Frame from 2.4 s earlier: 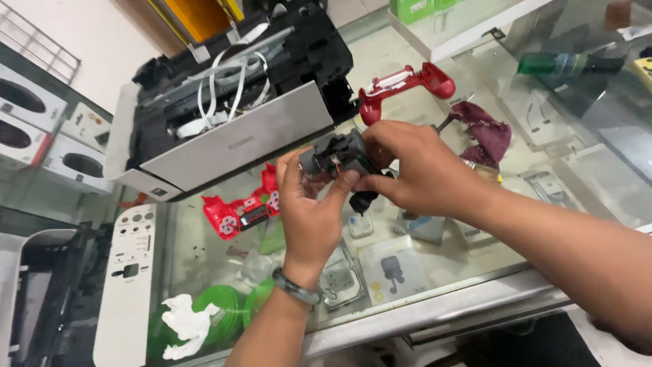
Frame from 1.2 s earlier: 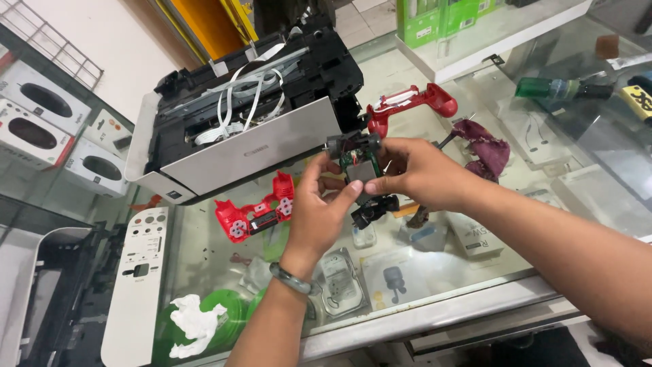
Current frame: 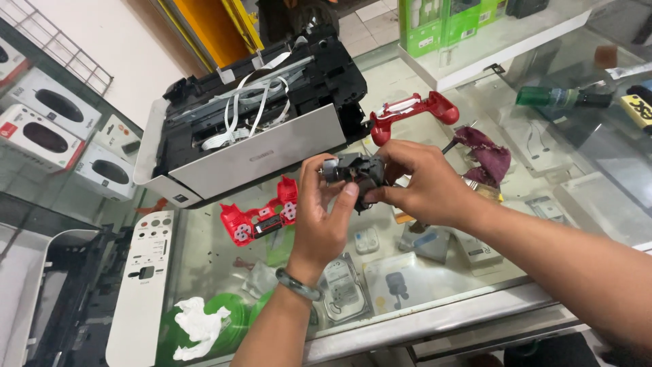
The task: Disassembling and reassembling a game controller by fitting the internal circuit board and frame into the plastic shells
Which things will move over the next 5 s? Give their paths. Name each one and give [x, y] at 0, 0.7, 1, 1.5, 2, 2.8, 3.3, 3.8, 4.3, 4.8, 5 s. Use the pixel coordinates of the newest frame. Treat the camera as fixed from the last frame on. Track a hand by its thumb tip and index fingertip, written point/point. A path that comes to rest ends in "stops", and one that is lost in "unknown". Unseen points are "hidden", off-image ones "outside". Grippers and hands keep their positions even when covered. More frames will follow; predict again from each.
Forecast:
black controller frame with green circuit board: [359, 175] [357, 181] [357, 180] [366, 178] [359, 178] [372, 173] [383, 180] [358, 171] [361, 173] [362, 178] [364, 179]
left hand: [352, 185]/[340, 164] [350, 186]/[340, 172] [348, 186]/[339, 172] [367, 188]/[344, 162] [355, 185]/[338, 161] [384, 202]/[360, 166] [369, 194]/[357, 161] [329, 168]/[330, 161] [319, 168]/[316, 149] [304, 187]/[316, 159] [307, 188]/[321, 163]
right hand: [368, 193]/[373, 173] [371, 186]/[372, 174] [374, 187]/[371, 172] [371, 187]/[374, 174] [372, 191]/[371, 176] [380, 171]/[372, 179] [403, 121]/[401, 109] [381, 153]/[372, 161] [381, 161]/[368, 123] [395, 162]/[391, 131] [401, 155]/[394, 136]

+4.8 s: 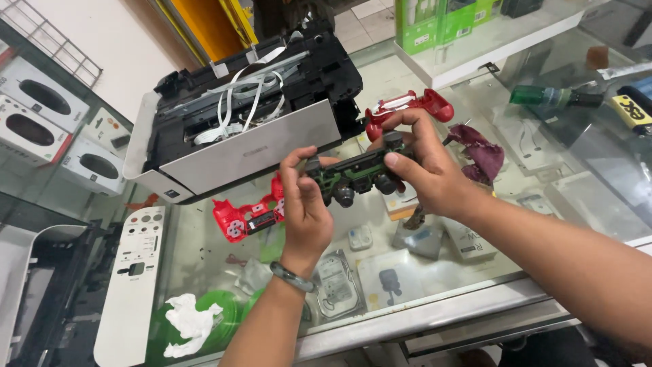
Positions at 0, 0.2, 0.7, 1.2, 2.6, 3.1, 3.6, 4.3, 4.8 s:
black controller frame with green circuit board: [358, 173] [359, 174] [364, 172] [368, 178] [369, 184] [368, 184] [360, 180] [361, 169] [356, 170]
left hand: [299, 181]/[311, 153] [302, 182]/[316, 158] [296, 179]/[314, 161] [313, 173]/[326, 167] [319, 174]/[325, 170] [322, 174]/[326, 171] [305, 159]/[328, 167] [329, 162]/[331, 158] [317, 160]/[320, 151]
right hand: [390, 157]/[387, 126] [396, 150]/[390, 131] [422, 126]/[391, 131] [408, 129]/[381, 135] [405, 149]/[373, 142] [402, 145]/[370, 145] [380, 152]/[367, 131] [372, 180]/[358, 142] [382, 141]/[364, 132]

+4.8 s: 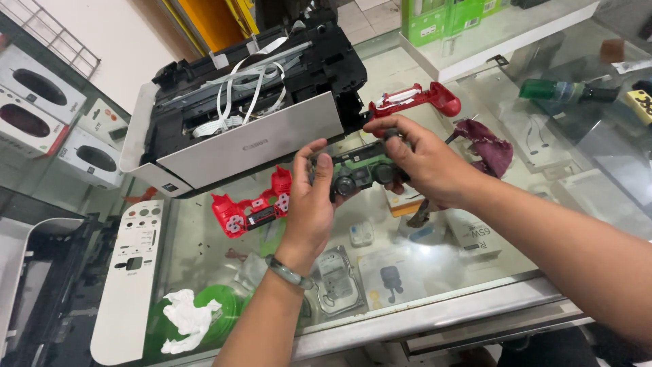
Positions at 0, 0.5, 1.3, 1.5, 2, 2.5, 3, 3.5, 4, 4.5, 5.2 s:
left hand: [320, 155]/[323, 145] [320, 156]/[327, 146] [348, 172]/[331, 152] [350, 172]/[331, 151] [353, 176]/[333, 150] [314, 156]/[325, 146] [326, 158]/[324, 142] [325, 159]/[324, 141] [335, 177]/[332, 153] [349, 187]/[351, 172] [334, 169]/[350, 170]
right hand: [389, 136]/[369, 127] [376, 173]/[365, 125] [378, 175]/[369, 137] [377, 176]/[368, 139] [377, 171]/[370, 138] [381, 141]/[368, 137] [382, 139]/[369, 135] [381, 143]/[369, 129] [387, 174]/[378, 153] [383, 161]/[369, 150] [376, 168]/[374, 112]

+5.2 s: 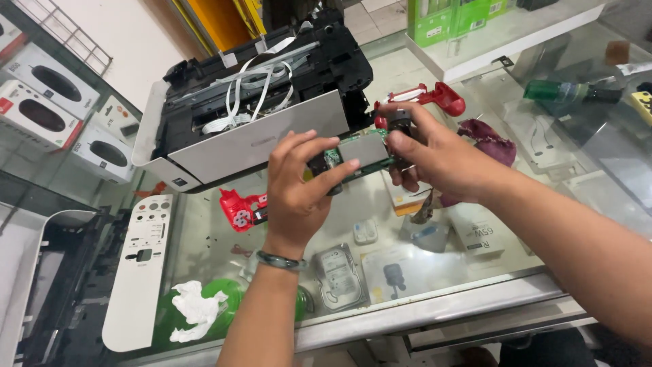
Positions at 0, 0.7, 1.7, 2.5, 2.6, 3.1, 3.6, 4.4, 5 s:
black controller frame with green circuit board: [363, 153] [375, 148] [369, 157] [364, 155] [364, 154] [373, 171] [374, 173] stops
left hand: [342, 163]/[357, 163] [354, 197]/[342, 136] [361, 171]/[326, 165] [366, 172]/[323, 160] [364, 172]/[322, 158] [355, 176]/[321, 177] [370, 190]/[320, 180] [368, 191]/[327, 184] [373, 193]/[332, 187]
right hand: [382, 162]/[381, 108] [384, 148]/[409, 107] [381, 163]/[417, 114] [382, 161]/[402, 125] [382, 160]/[402, 124] [389, 158]/[416, 146] [390, 162]/[418, 145] [386, 180]/[420, 146] [397, 183]/[420, 151]

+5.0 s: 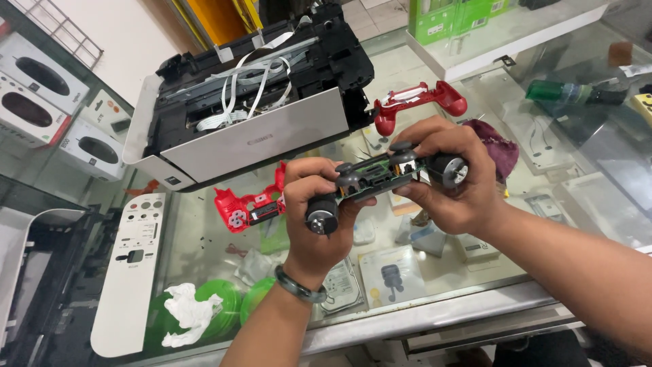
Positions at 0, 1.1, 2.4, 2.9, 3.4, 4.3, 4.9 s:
black controller frame with green circuit board: [378, 176] [370, 167] [379, 169] [387, 180] [386, 183] [390, 186] [399, 185]
left hand: [373, 195]/[331, 188] [349, 160]/[335, 171] [288, 162]/[313, 146] [374, 212]/[346, 175] [373, 211]/[349, 190] [375, 222]/[353, 201] [381, 224]/[372, 192]
right hand: [398, 184]/[422, 152] [382, 157]/[396, 150] [402, 122]/[395, 141] [407, 124]/[401, 152] [408, 126]/[399, 159] [424, 114]/[401, 150] [457, 121]/[410, 138]

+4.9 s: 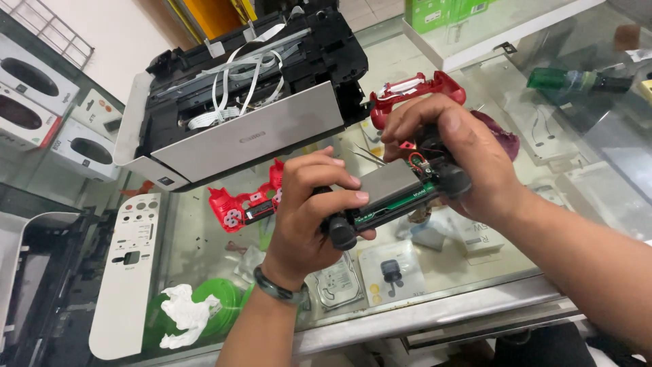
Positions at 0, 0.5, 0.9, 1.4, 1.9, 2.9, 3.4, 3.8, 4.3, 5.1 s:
black controller frame with green circuit board: [390, 189] [376, 182] [367, 149] [361, 142] [354, 150] [350, 149] [352, 152] stops
left hand: [372, 229]/[362, 196] [363, 201]/[361, 182] [353, 180]/[304, 129] [338, 162]/[346, 144] [352, 168]/[335, 144] [319, 162]/[309, 138] [317, 160]/[309, 139] [322, 158]/[311, 144] [342, 171]/[314, 146] [347, 163]/[318, 157]
right hand: [449, 120]/[402, 137] [386, 143]/[378, 154] [398, 131]/[386, 125] [384, 133]/[383, 124] [373, 158]/[373, 129] [372, 164]/[372, 132] [370, 167]/[373, 135] [374, 163]/[381, 118] [376, 163]/[386, 120] [380, 157]/[395, 119]

